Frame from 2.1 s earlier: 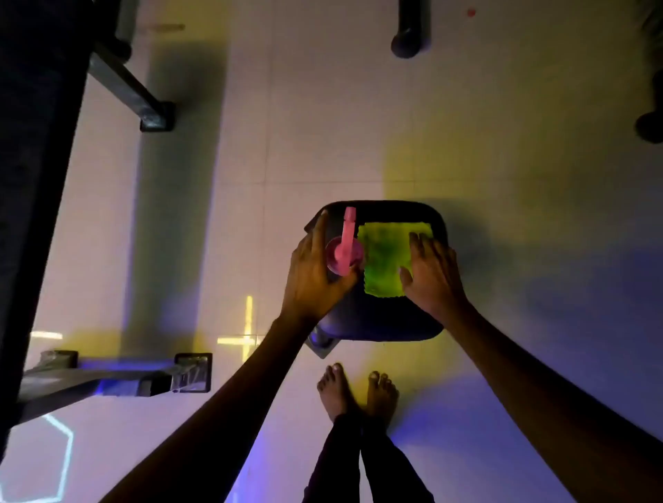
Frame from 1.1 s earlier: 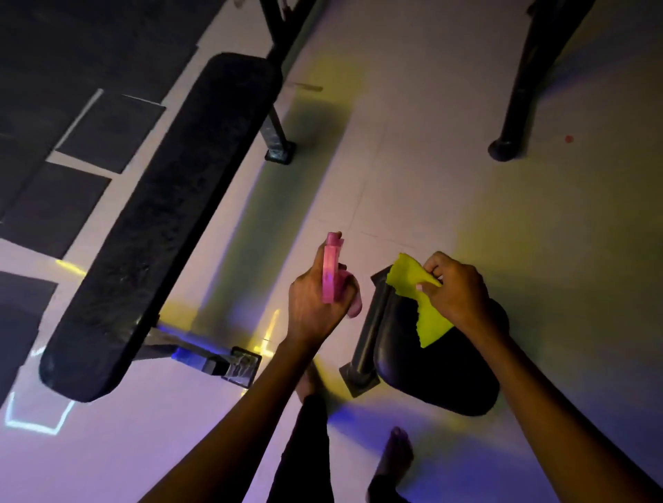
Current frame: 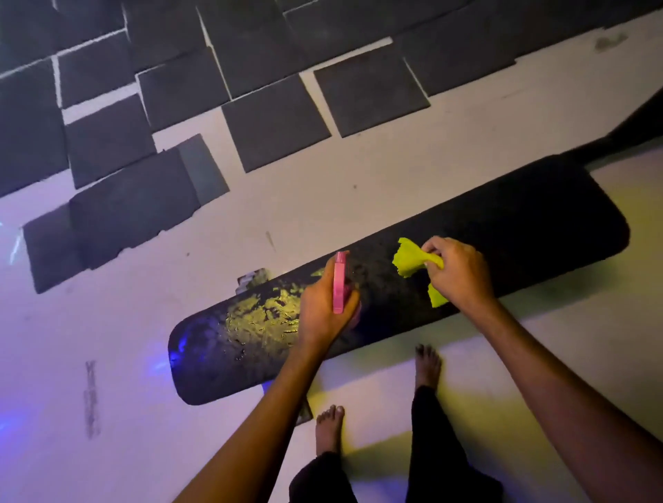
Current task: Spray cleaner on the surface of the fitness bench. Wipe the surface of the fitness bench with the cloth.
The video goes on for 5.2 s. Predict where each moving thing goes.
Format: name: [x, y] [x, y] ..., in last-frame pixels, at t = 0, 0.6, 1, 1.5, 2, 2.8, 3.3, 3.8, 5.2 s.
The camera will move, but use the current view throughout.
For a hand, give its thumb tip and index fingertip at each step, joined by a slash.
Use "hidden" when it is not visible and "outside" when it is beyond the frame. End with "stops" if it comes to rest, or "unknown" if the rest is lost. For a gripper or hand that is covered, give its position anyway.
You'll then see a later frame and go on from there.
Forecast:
pink spray bottle: [341, 290] [328, 275] [287, 321] [244, 434] [281, 405] [364, 310] [461, 195] [482, 189] [411, 250]
yellow-green cloth: [420, 267] [388, 261] [388, 265] [388, 265] [388, 265] [388, 265] [388, 265] [388, 265] [339, 304]
left hand: [357, 285]/[344, 256] [329, 263]/[317, 250] [284, 298]/[284, 295] [216, 394]/[236, 409] [277, 355]/[283, 380] [364, 282]/[359, 286] [452, 182]/[443, 180] [484, 195]/[454, 176] [323, 305]/[311, 283]
right hand: [428, 266]/[425, 256] [388, 311]/[391, 279] [350, 319]/[350, 284] [275, 360]/[264, 322] [324, 334]/[319, 295] [418, 289]/[428, 252] [457, 279]/[468, 246] [459, 276]/[471, 244] [338, 293]/[328, 288]

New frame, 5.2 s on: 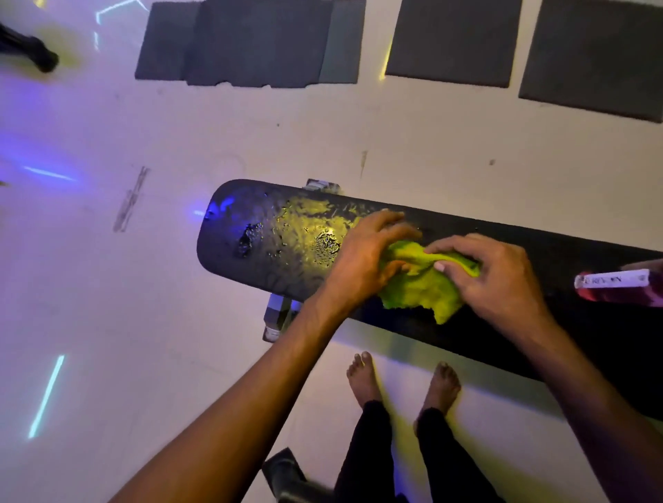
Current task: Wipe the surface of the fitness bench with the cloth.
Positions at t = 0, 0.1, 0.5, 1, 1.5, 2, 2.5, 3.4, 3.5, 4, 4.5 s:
yellow-green cloth: [425, 278] [400, 280] [282, 215] [266, 234] [235, 243] [217, 229] [218, 221] [290, 207] [276, 213] [250, 253] [269, 254]
left hand: [406, 265]/[410, 230] [376, 263]/[374, 251] [244, 215]/[246, 203] [245, 259]/[243, 243] [244, 241]/[221, 222] [233, 221]/[214, 203] [234, 213]/[219, 191] [308, 203]/[307, 177] [293, 213]/[286, 186] [255, 255]/[241, 232] [290, 255]/[274, 228]
right hand: [438, 266]/[429, 251] [412, 265]/[407, 244] [302, 208]/[295, 197] [301, 268]/[301, 253] [296, 252]/[303, 206] [296, 252]/[302, 205] [296, 252]/[302, 205] [342, 260]/[352, 212] [342, 260]/[352, 212] [339, 283]/[351, 232] [371, 278]/[389, 229]

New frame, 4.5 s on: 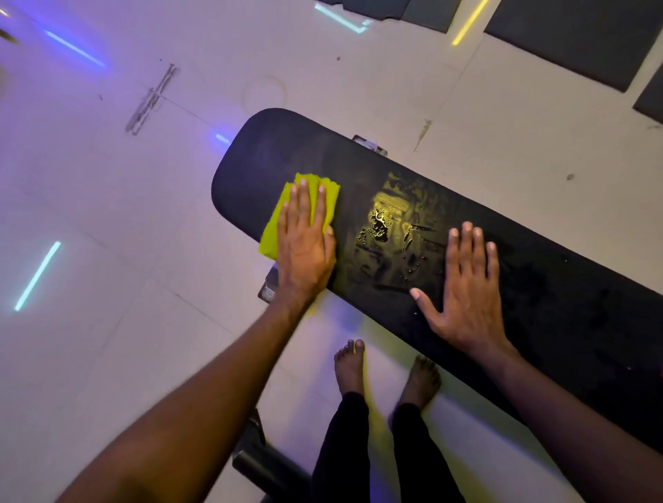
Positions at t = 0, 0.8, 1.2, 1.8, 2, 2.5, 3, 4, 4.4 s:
yellow-green cloth: [301, 216] [389, 190] [399, 207] [444, 203] [396, 255] [376, 276] [408, 279] [424, 284] [495, 223]
left hand: [327, 225]/[318, 185] [411, 209]/[424, 173] [433, 228]/[443, 185] [463, 219]/[480, 184] [420, 276]/[424, 234] [406, 297]/[404, 255] [445, 306]/[447, 264] [405, 286]/[393, 260] [510, 255]/[498, 221]
right hand: [416, 282]/[460, 231] [434, 290]/[483, 241] [434, 291]/[482, 242] [472, 317]/[529, 275] [471, 317]/[529, 275] [473, 317]/[532, 275] [487, 352]/[538, 309] stops

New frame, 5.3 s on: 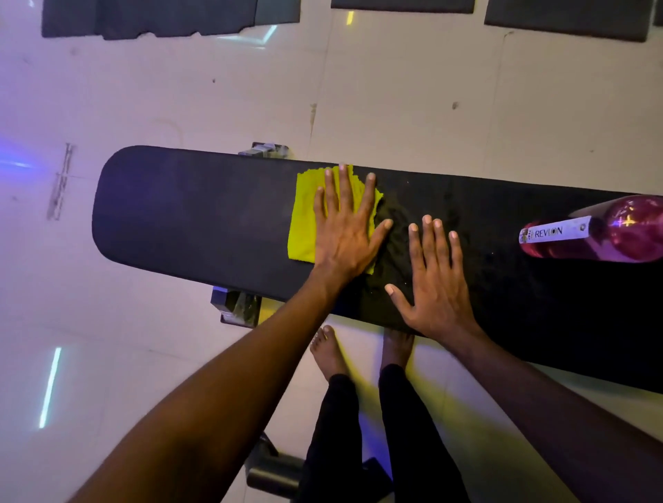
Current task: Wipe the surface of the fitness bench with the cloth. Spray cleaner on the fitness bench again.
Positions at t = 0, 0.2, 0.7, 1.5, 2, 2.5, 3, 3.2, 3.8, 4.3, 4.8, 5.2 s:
yellow-green cloth: [331, 217] [308, 209] [320, 206] [397, 218] [378, 246] [387, 250] [406, 221] [396, 244] [411, 258] [431, 268] [434, 253] [427, 266]
left hand: [382, 215]/[364, 175] [344, 204]/[330, 168] [349, 200]/[329, 162] [433, 235]/[433, 193] [411, 263]/[412, 221] [424, 264]/[424, 223] [446, 235]/[448, 196] [432, 246]/[407, 208] [450, 268]/[438, 227] [477, 288]/[475, 247] [474, 263]/[464, 222] [613, 270]/[579, 164]
right hand: [390, 281]/[419, 226] [390, 281]/[420, 227] [397, 281]/[429, 228] [429, 294]/[468, 244] [434, 307]/[475, 257] [453, 319]/[498, 277] [466, 313]/[501, 268] [460, 312]/[494, 265] [461, 313]/[493, 265] [488, 341]/[525, 292] [528, 335]/[576, 294] [555, 325]/[608, 288]

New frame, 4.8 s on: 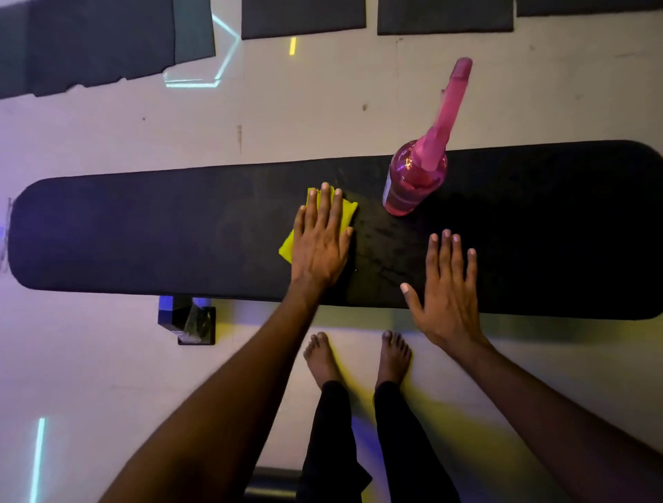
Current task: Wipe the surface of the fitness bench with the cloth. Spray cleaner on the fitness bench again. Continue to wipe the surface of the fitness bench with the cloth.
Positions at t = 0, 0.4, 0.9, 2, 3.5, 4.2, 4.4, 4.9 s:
pink spray bottle: [420, 166] [420, 166] [436, 148] [456, 286] [206, 201] [211, 215] stops
yellow-green cloth: [318, 226] [315, 239] [315, 239] [315, 239] [322, 233] [327, 221] [351, 231] [449, 250]
left hand: [348, 227]/[335, 194] [402, 199]/[358, 120] [456, 151]/[445, 79] [541, 262]/[515, 264] [185, 167]/[168, 131] [229, 234]/[159, 199] [258, 279]/[233, 260] [450, 211]/[444, 225]
right hand: [406, 282]/[439, 239] [419, 267]/[463, 229] [436, 260]/[476, 221] [543, 288]/[605, 275] [314, 260]/[333, 219] [334, 236]/[335, 217] [350, 237]/[355, 222] [442, 262]/[454, 246]

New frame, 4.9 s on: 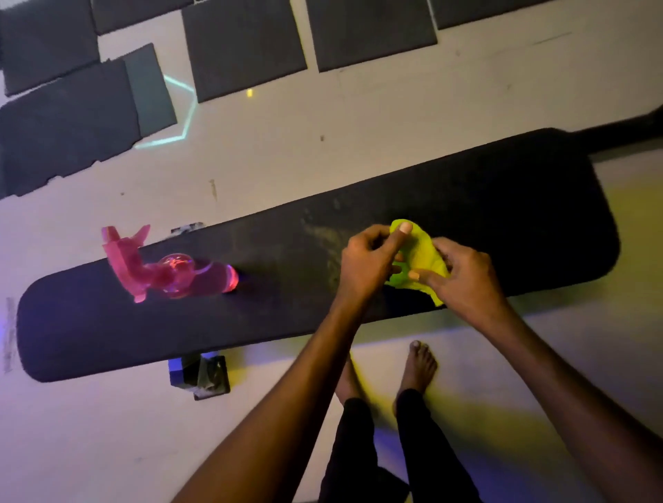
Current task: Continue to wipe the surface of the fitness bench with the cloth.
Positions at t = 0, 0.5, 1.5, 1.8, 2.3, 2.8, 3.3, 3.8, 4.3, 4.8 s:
yellow-green cloth: [416, 260] [618, 151] [565, 188] [542, 163] [562, 177] [580, 229] [591, 247] [577, 249] [559, 252] [516, 236]
left hand: [405, 231]/[404, 241] [599, 124]/[591, 135] [478, 192]/[470, 156] [474, 192]/[465, 156] [476, 192]/[466, 155] [480, 190]/[467, 154] [490, 229]/[480, 191] [488, 233]/[477, 195] [487, 233]/[477, 195] [437, 234]/[419, 199]
right hand: [411, 273]/[418, 257] [660, 193]/[662, 151] [541, 185]/[581, 157] [509, 154]/[544, 125] [526, 161]/[575, 148] [556, 226]/[597, 215] [575, 249]/[608, 228] [547, 246]/[592, 224] [523, 234]/[572, 221] [473, 237]/[506, 202]

